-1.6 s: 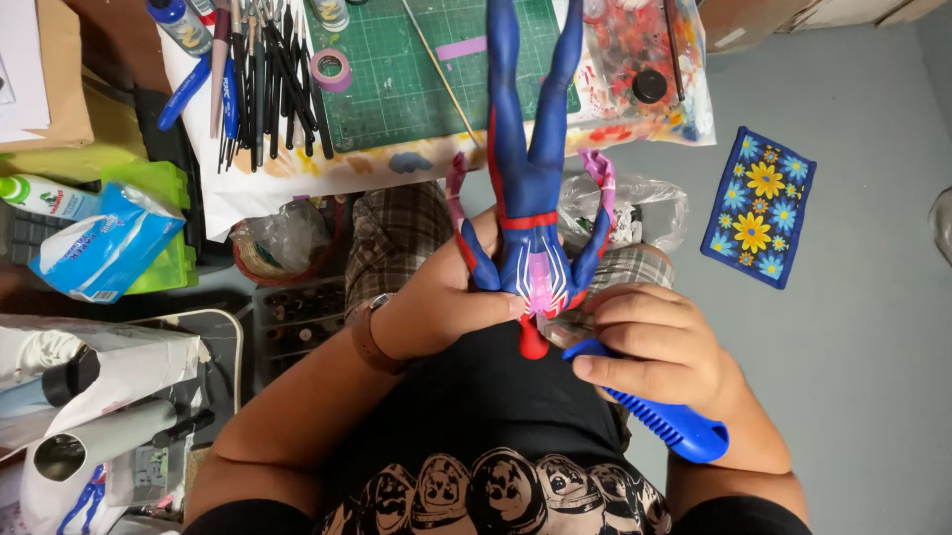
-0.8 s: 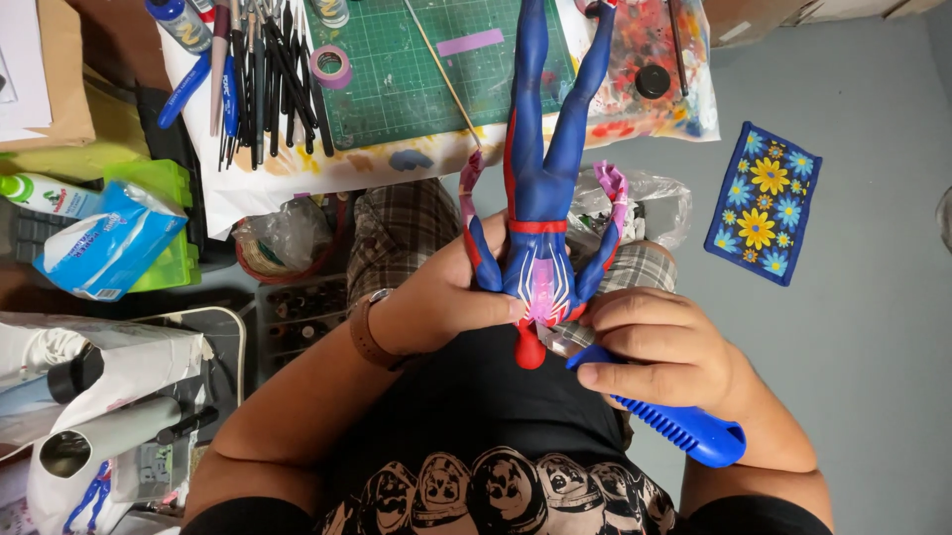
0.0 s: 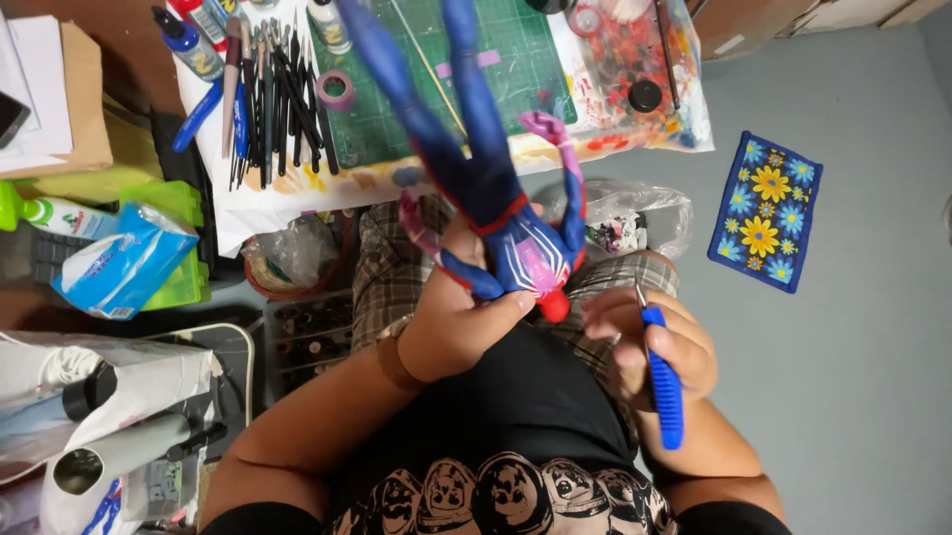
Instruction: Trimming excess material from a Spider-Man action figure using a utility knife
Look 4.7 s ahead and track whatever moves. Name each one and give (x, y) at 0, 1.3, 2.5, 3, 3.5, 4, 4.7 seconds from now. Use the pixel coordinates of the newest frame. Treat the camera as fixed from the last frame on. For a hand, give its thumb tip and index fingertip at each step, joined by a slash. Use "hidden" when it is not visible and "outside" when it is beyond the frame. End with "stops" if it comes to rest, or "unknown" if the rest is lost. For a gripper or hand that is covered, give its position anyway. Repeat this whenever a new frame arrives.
Spider-Man action figure: (489, 198) (478, 225) (473, 218) (483, 229) (478, 225) (467, 231) (472, 237)
blue utility knife: (662, 372) (598, 329) (606, 325) (591, 329) (602, 332) (612, 326) (600, 332)
left hand: (524, 290)/(515, 203) (542, 307)/(516, 225) (542, 301)/(519, 217) (544, 302)/(520, 223) (540, 304)/(516, 222) (540, 304)/(509, 221) (548, 305)/(512, 220)
right hand: (614, 362)/(641, 334) (564, 288)/(589, 295) (564, 293)/(593, 295) (555, 292)/(587, 298) (565, 302)/(592, 305) (569, 299)/(604, 303) (560, 304)/(589, 310)

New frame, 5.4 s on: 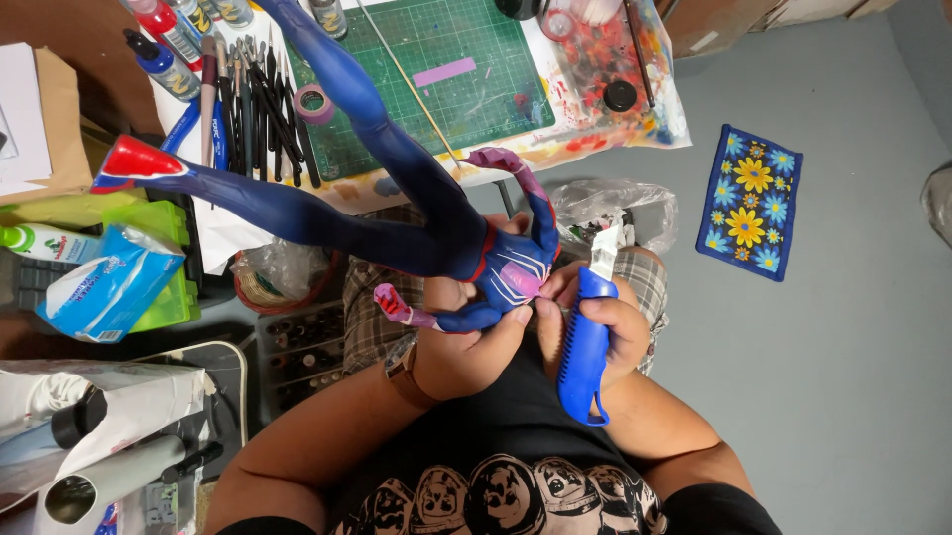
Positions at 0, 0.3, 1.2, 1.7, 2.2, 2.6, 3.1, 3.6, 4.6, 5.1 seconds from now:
Spider-Man action figure: (454, 241) (450, 237) (450, 230) (445, 233) (445, 215) (443, 213) (443, 213) (442, 211) (448, 217) (437, 213)
blue utility knife: (589, 330) (594, 328) (591, 317) (593, 319) (590, 316) (589, 315) (589, 314) (595, 311) (569, 321) (571, 319)
left hand: (526, 306)/(489, 229) (525, 302)/(486, 226) (522, 302)/(489, 225) (516, 304)/(488, 230) (529, 294)/(492, 217) (528, 290)/(485, 213) (527, 288)/(479, 210) (514, 291)/(478, 221) (525, 296)/(480, 212) (519, 288)/(469, 212)
right hand: (541, 301)/(580, 303) (550, 300)/(583, 301) (538, 293)/(584, 286) (537, 294)/(586, 284) (540, 287)/(582, 279) (538, 288)/(579, 278) (539, 287)/(581, 277) (543, 285)/(585, 275) (532, 291)/(560, 294) (543, 286)/(563, 291)

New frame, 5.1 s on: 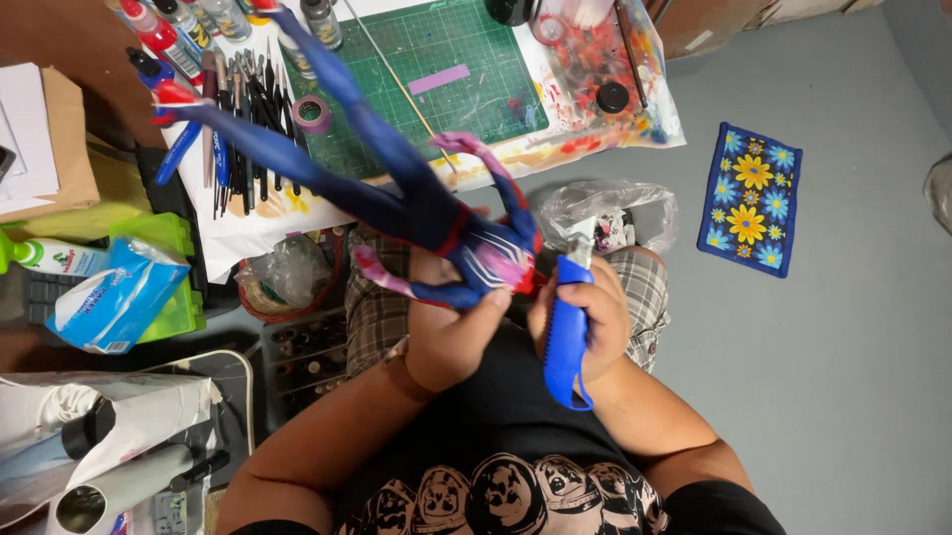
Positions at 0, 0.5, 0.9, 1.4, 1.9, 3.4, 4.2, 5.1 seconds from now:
Spider-Man action figure: (434, 217) (406, 192) (362, 200) (349, 189) (352, 182) (451, 167) (459, 174) (465, 179)
blue utility knife: (568, 318) (624, 279) (589, 159) (545, 104) (548, 107) (651, 277) (568, 344) (552, 343)
left hand: (517, 288)/(465, 215) (463, 270)/(427, 205) (433, 284)/(392, 202) (420, 269)/(385, 198) (416, 274)/(381, 186) (474, 265)/(471, 183) (489, 271)/(475, 176) (495, 273)/(485, 183)
right hand: (540, 287)/(560, 291) (585, 244)/(619, 240) (561, 140)/(573, 120) (530, 104)/(520, 72) (549, 94)/(535, 77) (598, 250)/(648, 231) (523, 329)/(544, 329) (511, 326)/(524, 329)

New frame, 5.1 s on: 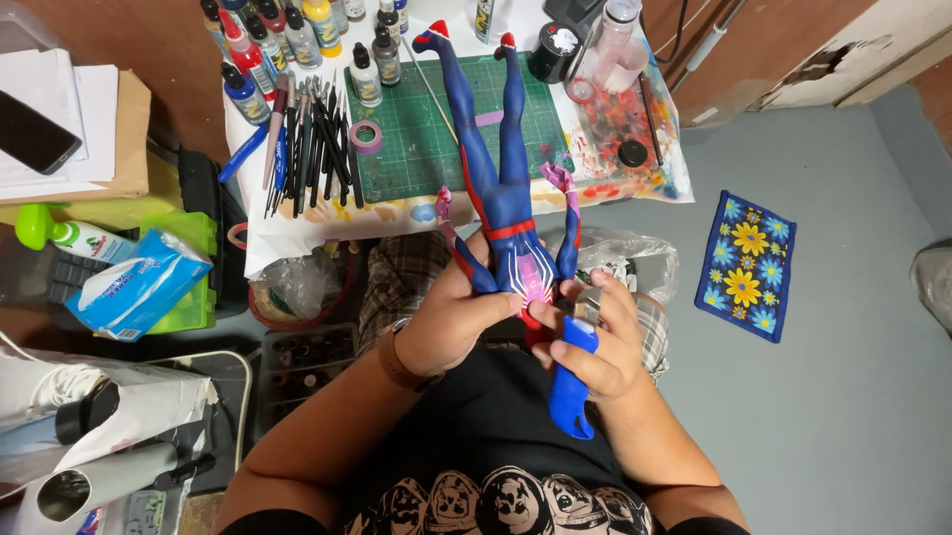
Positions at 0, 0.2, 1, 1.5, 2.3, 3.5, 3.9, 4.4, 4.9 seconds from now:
Spider-Man action figure: (506, 211) (505, 212) (506, 214) (500, 212) (505, 214) (516, 222) stops
blue utility knife: (573, 369) (578, 371) (578, 371) (605, 377) (657, 344) (637, 374) (626, 378) (620, 383) (610, 386)
left hand: (523, 298)/(522, 217) (521, 300)/(521, 217) (521, 294)/(530, 228) (515, 296)/(520, 224) (510, 296)/(522, 242) (521, 304)/(531, 225) (518, 291)/(519, 225) stops
right hand: (535, 349)/(548, 352) (540, 351)/(553, 349) (539, 359)/(551, 352) (555, 378)/(578, 351) (625, 340)/(630, 309) (592, 361)/(606, 331) (582, 367)/(594, 334) (577, 370)/(588, 341) (571, 371)/(581, 343)

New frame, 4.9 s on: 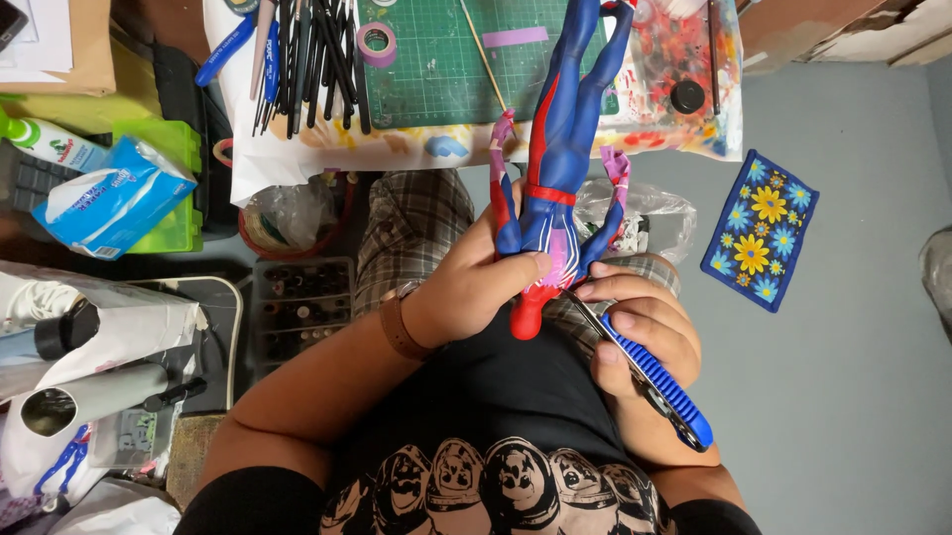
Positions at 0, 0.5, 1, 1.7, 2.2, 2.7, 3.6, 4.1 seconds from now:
blue utility knife: (646, 372) (642, 370) (646, 368) (648, 376) (644, 381) (635, 379) (650, 382) (679, 376)
left hand: (543, 251)/(548, 172) (541, 249)/(550, 170) (544, 248)/(550, 172) (547, 255)/(553, 176) (563, 260)/(557, 156) (558, 265)/(551, 169) (556, 263)/(553, 176) (558, 261)/(574, 201)
right hand: (602, 350)/(617, 321) (595, 345)/(610, 318) (600, 345)/(614, 318) (604, 346)/(624, 320) (606, 349)/(628, 329) (602, 344)/(623, 323) (613, 348)/(630, 325) (642, 341)/(656, 321)

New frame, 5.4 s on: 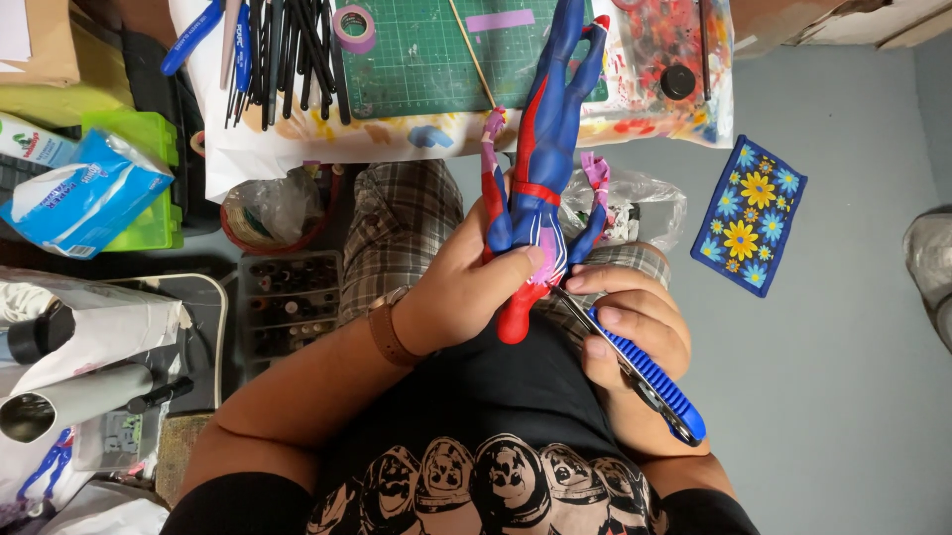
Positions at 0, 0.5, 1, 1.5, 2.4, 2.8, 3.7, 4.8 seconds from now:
Spider-Man action figure: (543, 172) (540, 171) (541, 172) (542, 172) (561, 192) (569, 208) (569, 209) (564, 198)
blue utility knife: (640, 369) (634, 369) (630, 371) (630, 371) (659, 358) (674, 348) (687, 349) (624, 393)
left hand: (531, 255)/(538, 221) (521, 246)/(522, 192) (523, 245)/(528, 195) (523, 245)/(533, 206) (538, 257)/(550, 227) (540, 262)/(561, 219) (546, 268)/(563, 224) (537, 270)/(552, 244)
right hand: (596, 336)/(606, 316) (582, 340)/(595, 315) (581, 340)/(592, 315) (577, 338)/(589, 311) (586, 331)/(585, 310) (594, 329)/(590, 313) (620, 337)/(616, 309) (580, 360)/(589, 342)

